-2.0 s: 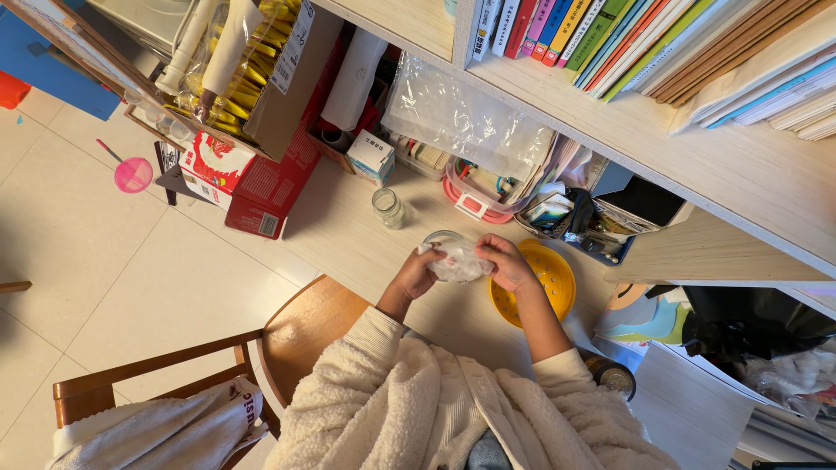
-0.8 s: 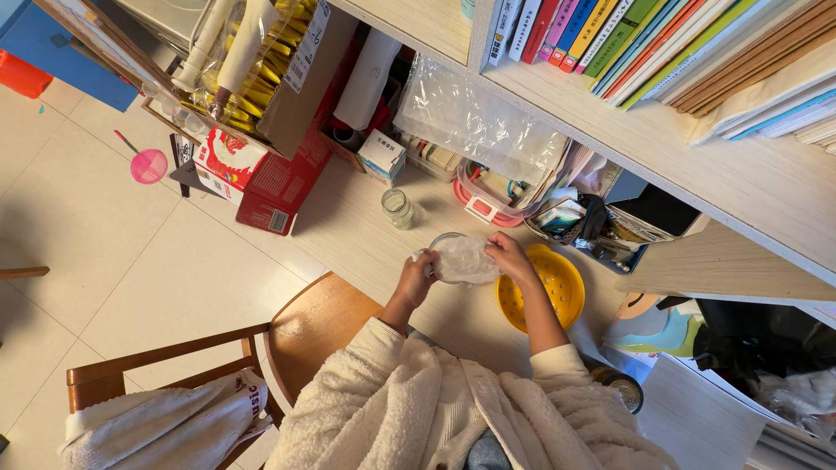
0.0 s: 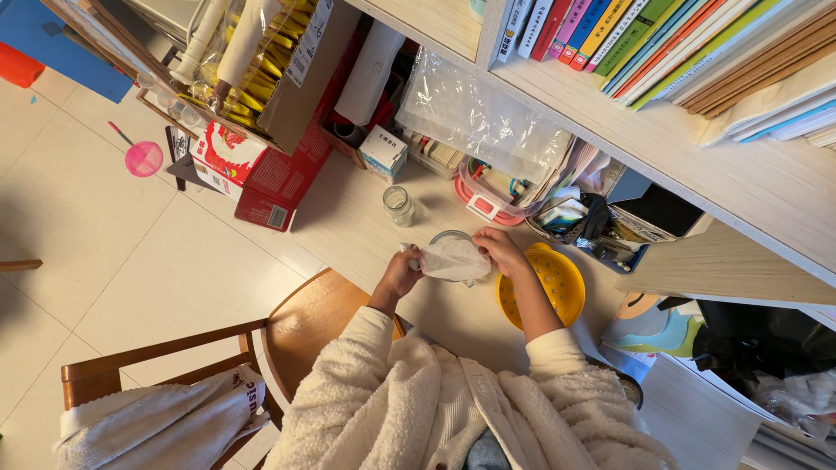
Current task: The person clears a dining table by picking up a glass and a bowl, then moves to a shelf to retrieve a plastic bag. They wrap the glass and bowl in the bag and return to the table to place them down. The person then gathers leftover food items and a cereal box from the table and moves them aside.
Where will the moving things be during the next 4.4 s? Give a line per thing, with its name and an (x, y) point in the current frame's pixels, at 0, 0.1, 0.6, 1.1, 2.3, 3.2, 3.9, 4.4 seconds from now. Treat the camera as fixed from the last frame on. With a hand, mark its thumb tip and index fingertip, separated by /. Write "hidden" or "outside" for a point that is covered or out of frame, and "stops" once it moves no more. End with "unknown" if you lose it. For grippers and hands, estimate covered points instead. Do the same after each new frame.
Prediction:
left hand: (418, 252)/(417, 251) (419, 255)/(415, 251) (414, 242)/(407, 244) (415, 240)/(405, 244) (418, 273)/(412, 266) (420, 261)/(420, 261) (419, 232)/(418, 234) (420, 239)/(424, 239)

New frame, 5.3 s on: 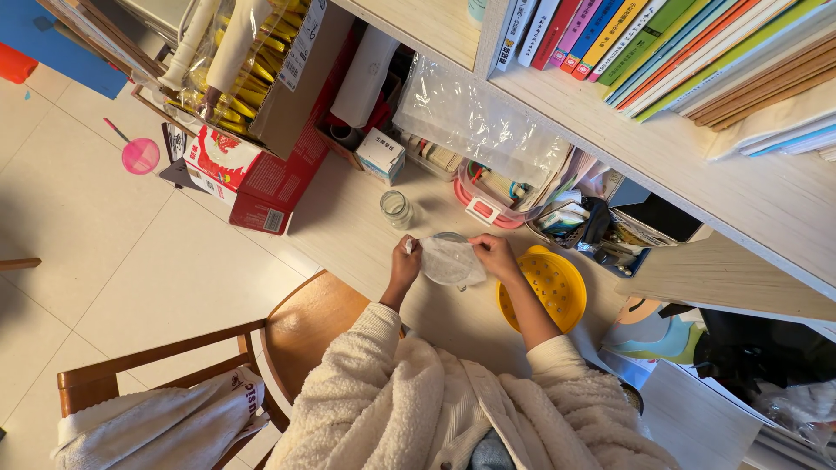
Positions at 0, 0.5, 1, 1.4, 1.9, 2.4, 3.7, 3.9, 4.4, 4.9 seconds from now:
white mesh elastic cover: (409, 245) (406, 251) (409, 253) (402, 252) (422, 261) (412, 273) (406, 268) (409, 266) (421, 259) (408, 268)
left hand: (420, 243)/(417, 249) (422, 246)/(414, 257) (423, 249)/(424, 249) (414, 250)/(414, 251) (434, 271)/(427, 263) (426, 284)/(424, 276) (409, 268)/(416, 262) (413, 270)/(416, 263) (412, 264)/(413, 265) (362, 244)/(369, 248)
right hand: (474, 247)/(469, 243) (469, 239)/(469, 242) (469, 244)/(466, 242) (482, 238)/(480, 234) (424, 269)/(428, 260) (420, 273)/(416, 268) (416, 272)/(414, 265) (418, 271)/(418, 264) (434, 252)/(435, 252) (439, 254)/(431, 256)

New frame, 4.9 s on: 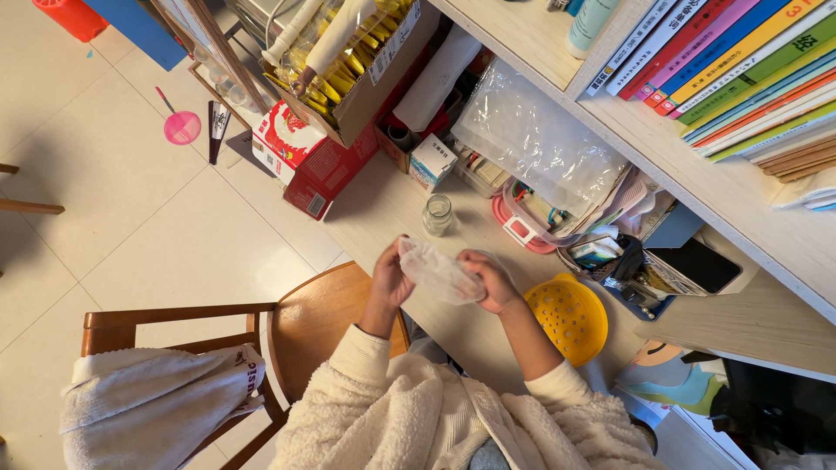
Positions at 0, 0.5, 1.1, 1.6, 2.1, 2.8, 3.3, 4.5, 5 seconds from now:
white mesh elastic cover: (487, 273) (487, 273) (487, 273) (487, 273) (483, 287) outside outside outside outside
white mesh elastic cover: (439, 272) (441, 219) (438, 220) (435, 227) (401, 296) outside outside outside outside
clear glass cup with handle: (473, 279) (473, 279) (473, 279) (473, 279) (474, 269) (267, 429) outside outside outside
small clear glass bottle: (438, 214) (438, 214) (436, 217) (438, 227) (403, 309) outside outside outside outside
left hand: (400, 241)/(405, 245) (415, 203)/(420, 206) (430, 237)/(423, 210) (449, 239)/(429, 213) (421, 317)/(400, 292) outside outside outside outside
right hand: (470, 264)/(462, 264) (459, 201)/(460, 204) (485, 224)/(484, 220) (490, 324)/(492, 321) (477, 286)/(474, 286) (322, 407)/(318, 383) outside outside outside

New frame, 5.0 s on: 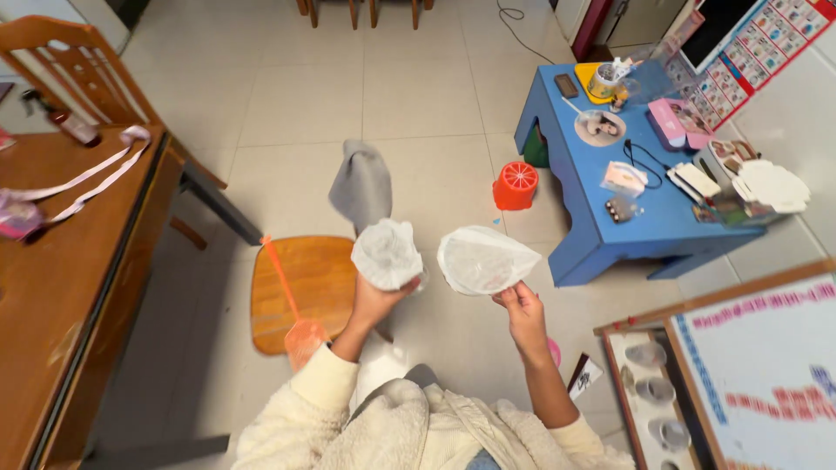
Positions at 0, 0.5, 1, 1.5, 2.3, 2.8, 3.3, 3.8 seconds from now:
white mesh elastic cover: (485, 260) (505, 68) outside outside outside outside outside outside
white mesh elastic cover: (387, 255) (441, 63) outside outside outside outside outside outside
clear glass cup with handle: (479, 262) (501, 74) outside outside outside outside outside outside
small clear glass bottle: (389, 258) (442, 65) outside outside outside outside outside outside
left hand: (416, 280)/(403, 254) (461, 80)/(454, 69) outside outside outside outside outside outside
right hand: (506, 287)/(496, 278) (518, 112)/(511, 111) (487, 17)/(481, 20) outside outside outside outside outside

